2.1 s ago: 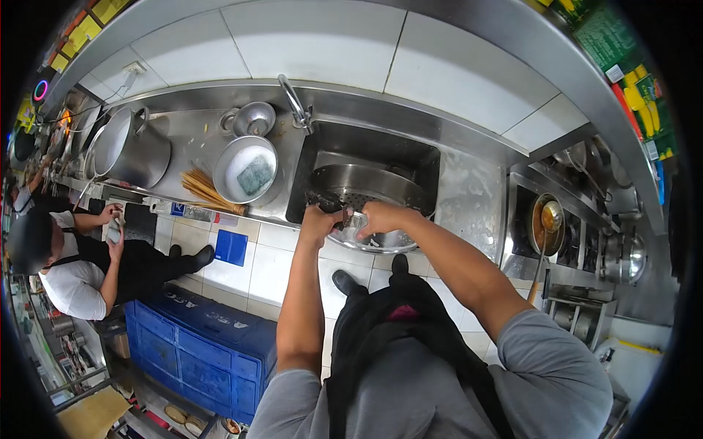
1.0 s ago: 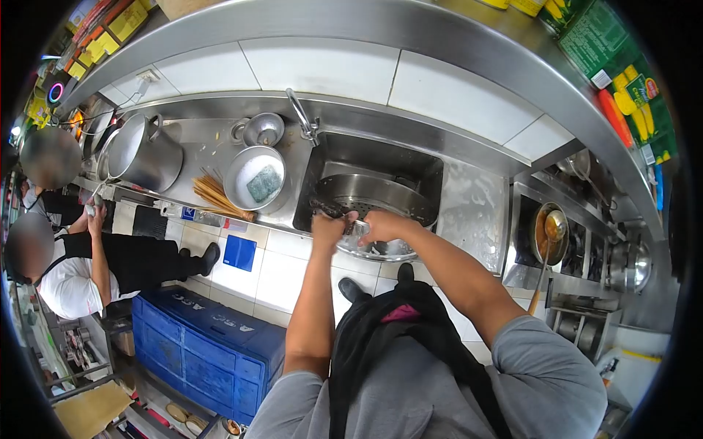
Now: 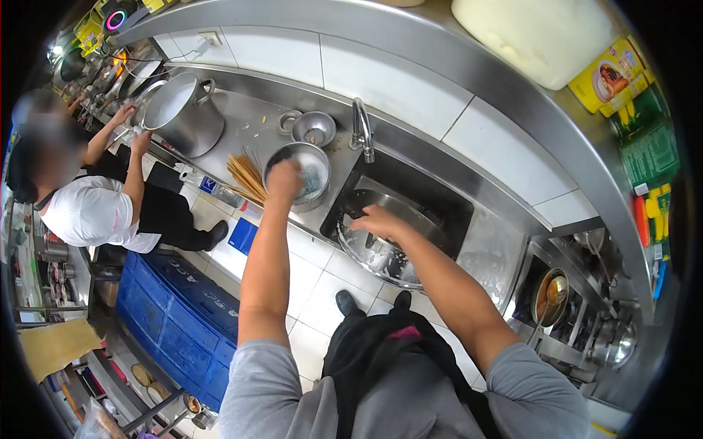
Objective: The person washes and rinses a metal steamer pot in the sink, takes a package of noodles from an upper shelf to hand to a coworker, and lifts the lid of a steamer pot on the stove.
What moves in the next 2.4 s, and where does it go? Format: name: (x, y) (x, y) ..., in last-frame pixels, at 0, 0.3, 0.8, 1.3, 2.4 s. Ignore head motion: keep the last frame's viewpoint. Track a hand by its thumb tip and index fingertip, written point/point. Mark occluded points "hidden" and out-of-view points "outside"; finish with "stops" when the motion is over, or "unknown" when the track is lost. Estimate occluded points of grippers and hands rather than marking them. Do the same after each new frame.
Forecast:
perforated metal steamer pot: (389, 238) (389, 228) (396, 237) (406, 243) (406, 247)
green sponge: (309, 179) (301, 172) (378, 203) (384, 239) (403, 220)
left hand: (299, 171)/(299, 162) (307, 177)/(306, 164) (380, 212)/(379, 201) (398, 245)/(393, 227) (417, 215)/(412, 205)
right hand: (351, 225)/(364, 211) (399, 203)/(400, 200) (384, 193)/(384, 198) (391, 195)/(398, 199) (448, 244)/(440, 231)

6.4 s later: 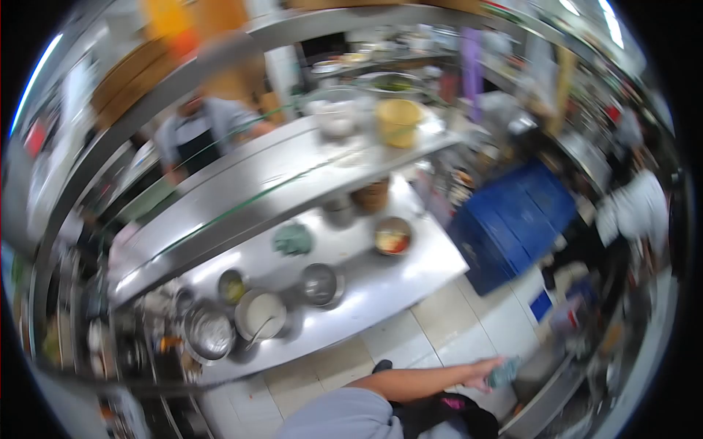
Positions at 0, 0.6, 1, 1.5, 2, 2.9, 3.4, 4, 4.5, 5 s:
perforated metal steamer pot: hidden (581, 437) (586, 432) (588, 422) (593, 419) (604, 411) (599, 419) (608, 414) (600, 421) (610, 405)
green sponge: hidden (561, 412) outside (583, 436) (587, 433) (589, 418) (601, 418) (607, 397) (591, 397) (606, 387)

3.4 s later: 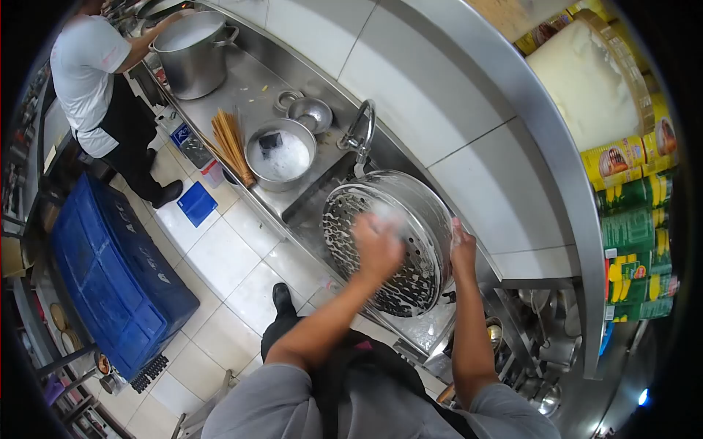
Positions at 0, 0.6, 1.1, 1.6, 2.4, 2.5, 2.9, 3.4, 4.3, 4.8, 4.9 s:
perforated metal steamer pot: (387, 244) (388, 253) (394, 251) (370, 268) (349, 254) (334, 280) (341, 275) (347, 267) (375, 239) (374, 234) (367, 224)
green sponge: (387, 219) (342, 222) (326, 214) (316, 209) (358, 228) (383, 249) (369, 263) (369, 242) (371, 203) (359, 193) (385, 229)
left hand: (390, 239)/(394, 220) (343, 227)/(344, 218) (327, 209)/(335, 203) (316, 213)/(322, 196) (356, 240)/(354, 224) (379, 261)/(378, 242) (366, 288)/(373, 276) (357, 287)/(363, 276) (379, 225)/(384, 200) (371, 207)/(370, 189) (386, 235)/(391, 219)
right hand: (455, 217)/(452, 244) (452, 253)/(448, 277) (455, 272)/(450, 286) (410, 267)/(425, 285) (417, 261)/(408, 249) (414, 247)/(398, 230) (389, 242)/(389, 231) (382, 255)/(385, 250) (411, 279)/(412, 268) (415, 276)/(416, 267) (416, 276)/(417, 267)

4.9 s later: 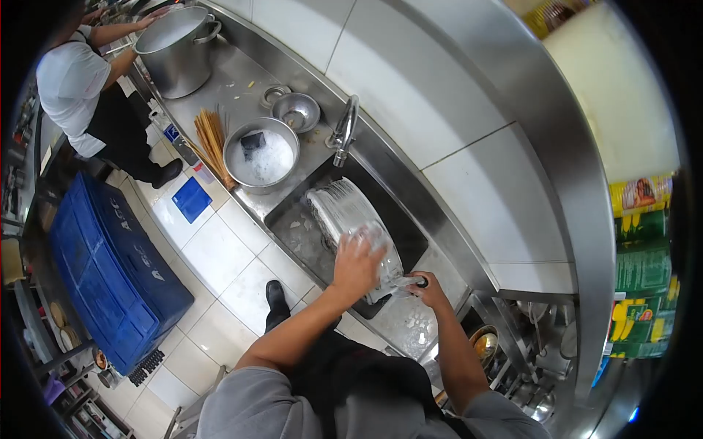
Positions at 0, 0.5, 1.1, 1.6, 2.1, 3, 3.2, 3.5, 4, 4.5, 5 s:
perforated metal steamer pot: (354, 230) (352, 240) (393, 266) (407, 289) (428, 282) (439, 284) (430, 278) (399, 260) (364, 241) (375, 251) (371, 246)
green sponge: (370, 238) (360, 204) (349, 193) (416, 233) (338, 249) (424, 282) (424, 294) (299, 197) hidden hidden hidden
left hand: (371, 245)/(377, 228) (352, 198)/(355, 189) (350, 217)/(346, 196) (416, 272)/(426, 262) (348, 263)/(353, 255) (460, 330)/(466, 309) (443, 327)/(457, 312) (320, 231)/(321, 212) (342, 155)/(351, 150) (353, 183)/(341, 181) unknown
right hand: (406, 286)/(408, 275) (390, 224)/(393, 241) (471, 246)/(462, 252) (491, 277)/(475, 279) (508, 308)/(492, 302) (497, 285)/(475, 295) (492, 275)/(470, 286) (460, 244)/(445, 263) (360, 200)/(369, 218) (366, 208)/(380, 222) unknown

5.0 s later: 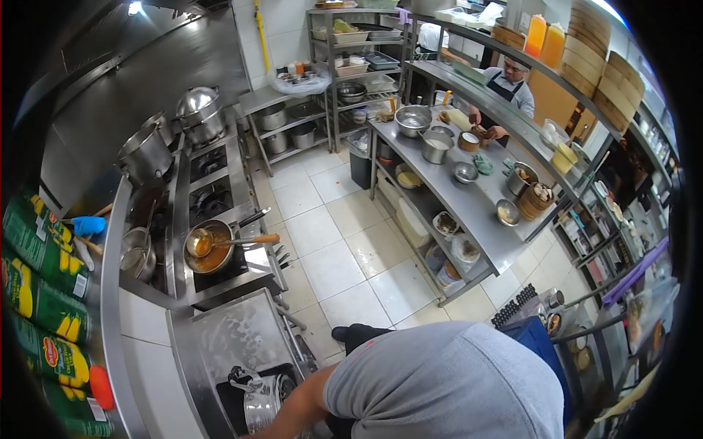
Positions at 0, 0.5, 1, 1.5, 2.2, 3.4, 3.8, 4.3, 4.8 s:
perforated metal steamer pot: (271, 427) (272, 424) (274, 435) outside outside (283, 438) outside outside outside

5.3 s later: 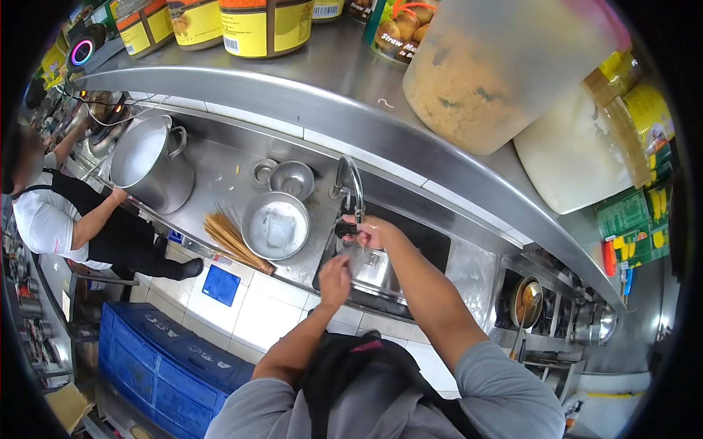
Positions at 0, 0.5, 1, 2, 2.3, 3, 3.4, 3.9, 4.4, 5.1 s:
perforated metal steamer pot: (376, 271) (394, 269) (376, 280) (363, 277) (367, 273) (393, 271) (402, 272) (394, 279) (397, 282) (406, 274)
left hand: (343, 266)/(347, 255) (361, 222)/(363, 217) (343, 258)/(331, 247) (371, 225)/(390, 232) (367, 264)/(382, 266) (358, 229)/(361, 221) (369, 244)/(367, 228) (353, 253)/(356, 242) (390, 228)/(379, 236) (385, 252)/(377, 235)
right hand: (343, 213)/(346, 223) (385, 228)/(387, 228) (347, 222)/(342, 208) (343, 203)/(341, 205) (342, 205)/(338, 206) (394, 248)/(393, 239) (435, 272)/(431, 262) (436, 294)/(431, 283) (445, 291)/(438, 268) (380, 236)/(391, 235)

